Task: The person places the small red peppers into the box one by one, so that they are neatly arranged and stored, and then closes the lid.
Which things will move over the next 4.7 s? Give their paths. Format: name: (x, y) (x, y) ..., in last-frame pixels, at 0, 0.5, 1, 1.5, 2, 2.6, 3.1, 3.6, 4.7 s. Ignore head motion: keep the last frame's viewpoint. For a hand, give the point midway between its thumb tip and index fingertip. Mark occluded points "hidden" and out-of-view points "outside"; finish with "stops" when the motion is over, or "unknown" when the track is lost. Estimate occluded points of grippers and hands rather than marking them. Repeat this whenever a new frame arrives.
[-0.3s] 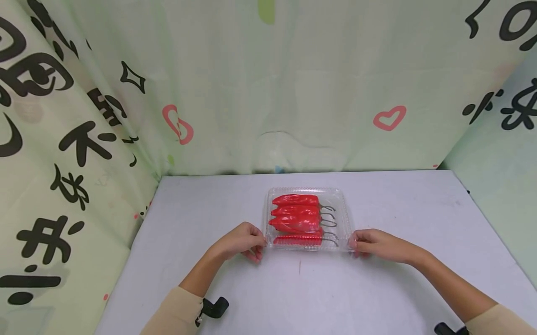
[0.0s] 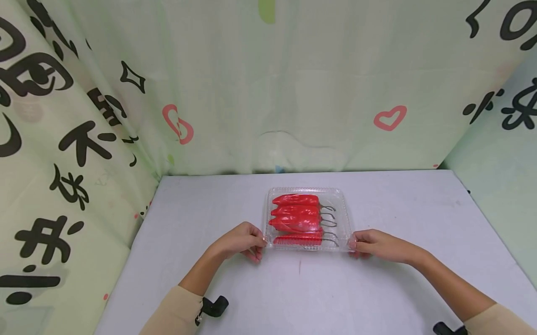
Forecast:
left hand: (273, 244) (273, 245) (273, 244) (273, 244) (274, 244) (273, 244) (273, 243) (273, 243) (268, 229)
right hand: (355, 247) (353, 247) (354, 248) (356, 250) (357, 250) (357, 249) (356, 248) (356, 248) (364, 233)

